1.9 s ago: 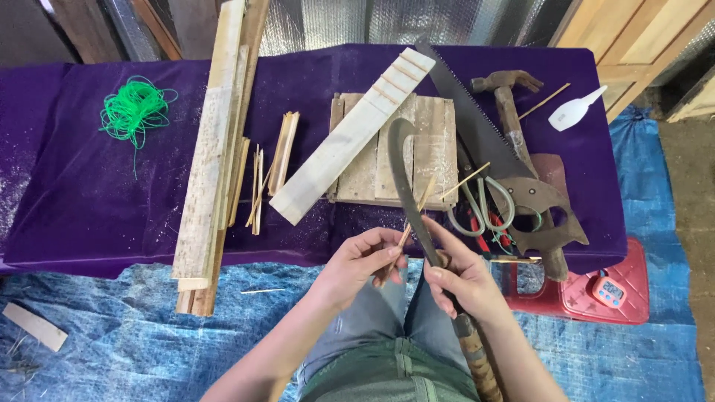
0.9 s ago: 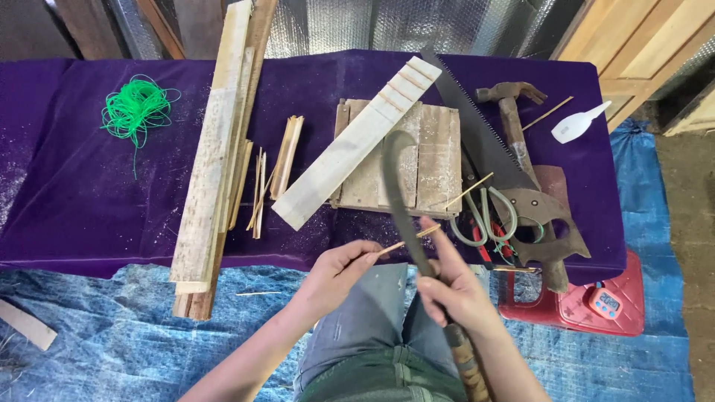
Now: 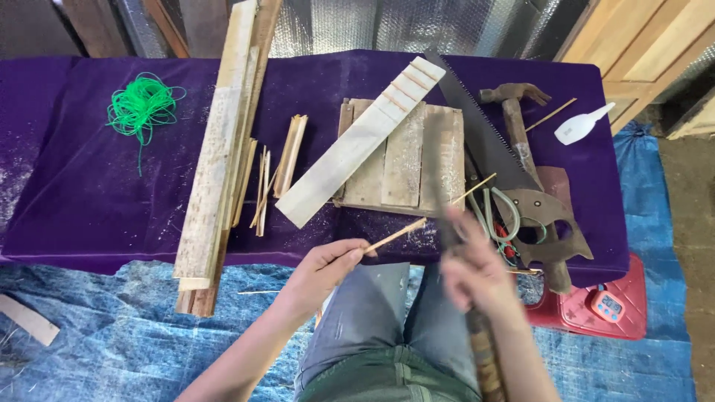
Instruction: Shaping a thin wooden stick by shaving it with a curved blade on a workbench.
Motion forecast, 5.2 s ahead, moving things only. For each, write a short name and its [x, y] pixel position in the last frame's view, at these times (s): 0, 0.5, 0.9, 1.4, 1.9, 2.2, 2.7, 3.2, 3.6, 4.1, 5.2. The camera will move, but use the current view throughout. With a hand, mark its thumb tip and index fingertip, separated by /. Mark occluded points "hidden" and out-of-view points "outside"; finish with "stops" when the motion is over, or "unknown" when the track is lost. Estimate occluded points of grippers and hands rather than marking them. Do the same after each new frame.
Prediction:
curved billhook knife with wooden handle: [456, 255] [411, 270] [437, 259] [453, 258] [462, 258] [458, 258] [446, 260] [412, 274] [468, 262] [413, 277] [405, 279]
thin wooden stick: [391, 238] [419, 217] [405, 237] [411, 238] [362, 195] [392, 207] [396, 217] [414, 222] [399, 232] [413, 235] [409, 230]
left hand: [354, 257]/[367, 249] [377, 243]/[388, 245] [384, 257]/[393, 257] [396, 262]/[401, 262] [356, 222]/[363, 219] [379, 231]/[387, 228] [380, 239]/[387, 236] [392, 240]/[408, 235] [370, 253]/[381, 246] [381, 251]/[389, 259] [379, 244]/[383, 263]
right hand: [446, 262]/[451, 205] [408, 287]/[411, 224] [432, 275]/[435, 213] [448, 267]/[447, 211] [459, 273]/[462, 217] [453, 274]/[460, 212] [441, 269]/[441, 217] [408, 288]/[416, 221] [461, 270]/[470, 211] [410, 294]/[411, 230] [402, 303]/[411, 226]

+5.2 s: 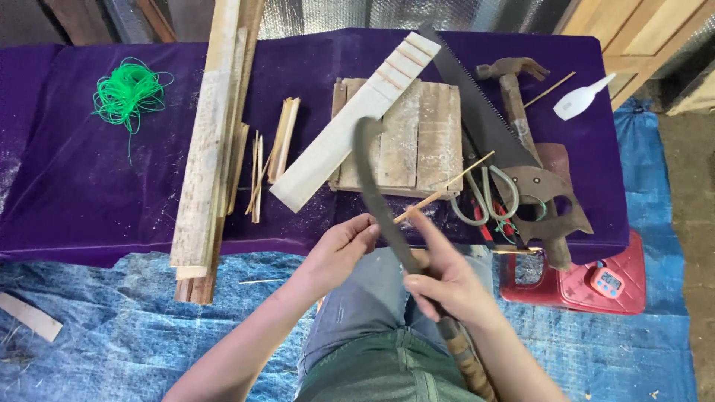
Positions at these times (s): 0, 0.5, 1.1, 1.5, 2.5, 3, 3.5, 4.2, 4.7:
curved billhook knife with wooden handle: [408, 260] [496, 235] [494, 235] [418, 256] [479, 240] [403, 265] [478, 245] [458, 250] [410, 260]
thin wooden stick: [411, 211] [389, 215] [386, 215] [410, 214] [390, 229] [407, 219] [387, 199] [417, 217] [420, 210]
left hand: [382, 225]/[386, 245] [353, 235]/[370, 243] [354, 235]/[362, 243] [374, 231]/[382, 245] [366, 240]/[369, 256] [376, 231]/[389, 242] [372, 211]/[386, 226] [384, 230]/[407, 214] [382, 230]/[387, 245]
right hand: [405, 284]/[414, 207] [487, 243]/[496, 189] [487, 243]/[496, 189] [414, 278]/[413, 215] [470, 242]/[478, 186] [404, 291]/[406, 229] [472, 265]/[461, 214] [459, 256]/[440, 201] [406, 276]/[409, 212]

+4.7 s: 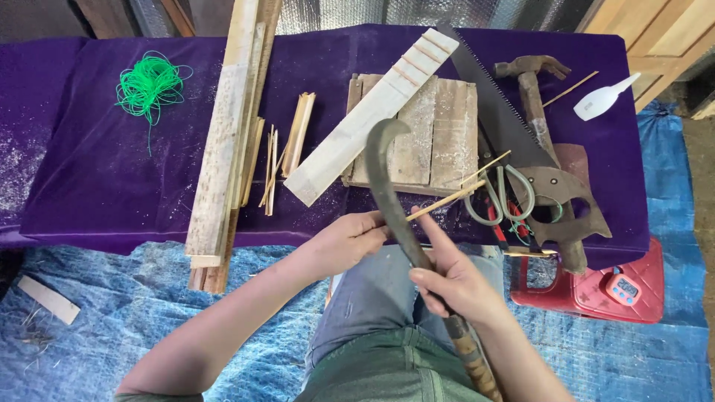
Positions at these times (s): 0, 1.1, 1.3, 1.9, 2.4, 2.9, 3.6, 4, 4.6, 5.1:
curved billhook knife with wooden handle: [419, 258] [417, 258] [413, 258] [438, 250] [431, 255] [431, 255] [466, 247] [408, 261] [443, 252] [486, 248]
thin wooden stick: [430, 208] [428, 204] [423, 206] [405, 221] [423, 204] [423, 216] [398, 213] [418, 209] [406, 210] [404, 222]
left hand: [391, 227]/[396, 243] [393, 218]/[388, 231] [391, 219]/[383, 231] [370, 235]/[371, 254] [387, 222]/[393, 237] [385, 233]/[385, 248] [374, 230]/[382, 242] [381, 229]/[394, 240] [384, 224]/[363, 255] [364, 244]/[364, 253]
right hand: [415, 274]/[419, 210] [414, 279]/[415, 215] [412, 280]/[414, 216] [435, 268]/[442, 206] [426, 270]/[429, 211] [427, 274]/[428, 211] [459, 259]/[463, 204] [405, 282]/[410, 217] [435, 266]/[434, 206] [474, 242]/[481, 185]

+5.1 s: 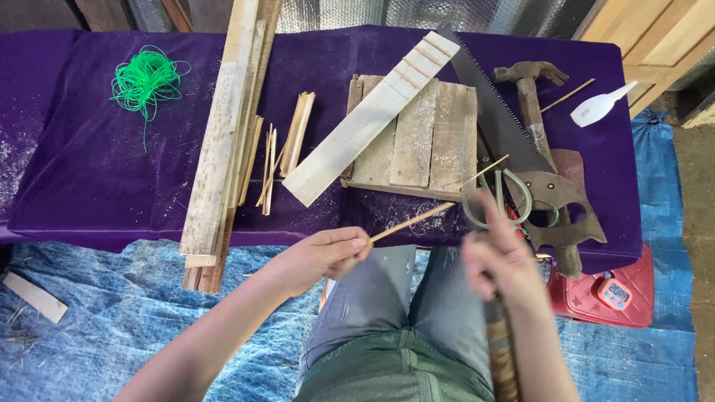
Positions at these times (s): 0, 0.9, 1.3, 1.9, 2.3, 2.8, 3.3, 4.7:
curved billhook knife with wooden handle: [485, 251] [471, 245] [418, 258] [505, 244] [425, 256] [447, 252] [411, 261] [469, 244]
thin wooden stick: [404, 224] [411, 225] [429, 211] [397, 212] [424, 208] [409, 224] [422, 213] [407, 211]
left hand: [363, 245]/[363, 254] [366, 249]/[384, 253] [391, 219]/[404, 232] [351, 235]/[368, 242] [390, 225]/[399, 233] [371, 241]/[384, 251] [390, 225]/[400, 235] [367, 219]/[385, 234]
right hand: [473, 245]/[481, 188] [465, 248]/[472, 194] [416, 276]/[421, 211] [499, 241]/[510, 186] [423, 269]/[428, 208] [440, 259]/[440, 204] [410, 282]/[413, 217] [464, 251]/[463, 203]

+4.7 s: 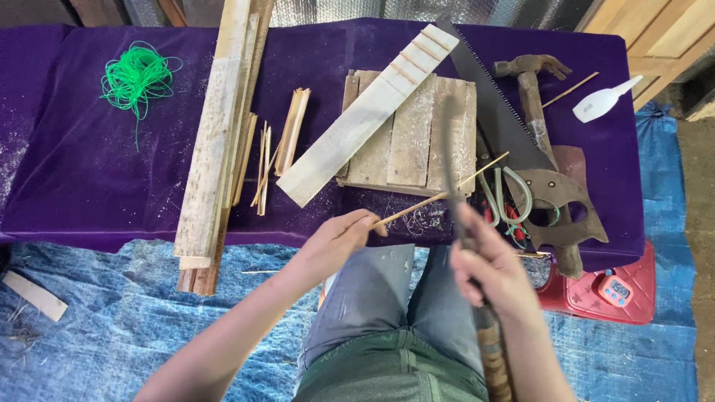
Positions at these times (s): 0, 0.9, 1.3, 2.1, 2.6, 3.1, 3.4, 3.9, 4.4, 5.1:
curved billhook knife with wooden handle: [468, 246] [441, 251] [480, 242] [471, 246] [469, 245] [408, 261] [431, 256] [419, 258] [499, 241] [500, 239]
thin wooden stick: [404, 212] [405, 215] [406, 218] [390, 213] [406, 231] [422, 213] [409, 226] [418, 207] [401, 228] [404, 220]
left hand: [363, 220]/[382, 235] [386, 228]/[396, 234] [365, 241]/[377, 248] [360, 234]/[374, 243] [369, 246]/[373, 256] [388, 229]/[397, 235] [372, 246]/[376, 258] [381, 229]/[381, 250] [364, 249]/[373, 264] [365, 245]/[376, 254]
right hand: [463, 252]/[462, 203] [439, 262]/[443, 202] [473, 243]/[477, 189] [465, 251]/[469, 194] [461, 247]/[457, 200] [405, 279]/[407, 214] [424, 269]/[422, 214] [419, 278]/[418, 215] [494, 239]/[496, 186] [496, 227]/[501, 173]

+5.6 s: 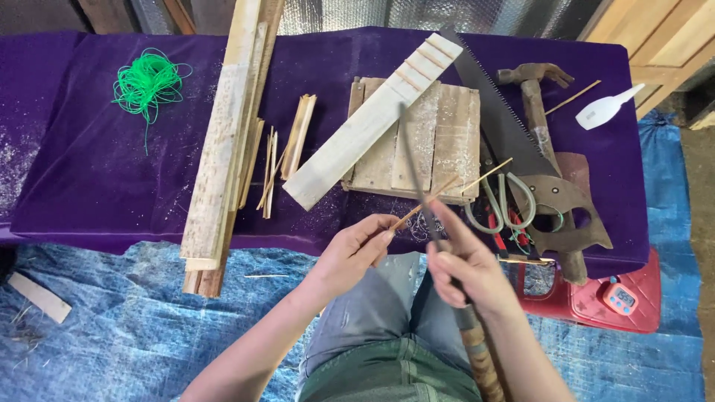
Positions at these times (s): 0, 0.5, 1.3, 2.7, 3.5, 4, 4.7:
curved billhook knife with wooden handle: [444, 252] [417, 259] [413, 266] [425, 260] [414, 260] [502, 247] [415, 257]
thin wooden stick: [418, 208] [420, 207] [419, 215] [420, 220] [421, 213] [388, 223] [415, 211]
left hand: [388, 234]/[403, 226] [383, 232]/[401, 224] [391, 233]/[410, 223] [384, 240]/[392, 246] [387, 231]/[393, 227] [349, 243]/[361, 241] [376, 228]/[388, 225]
right hand: [441, 255]/[436, 198] [414, 271]/[410, 216] [407, 278]/[411, 216] [421, 276]/[419, 220] [412, 275]/[417, 211] [491, 229]/[501, 181] [403, 275]/[414, 203]

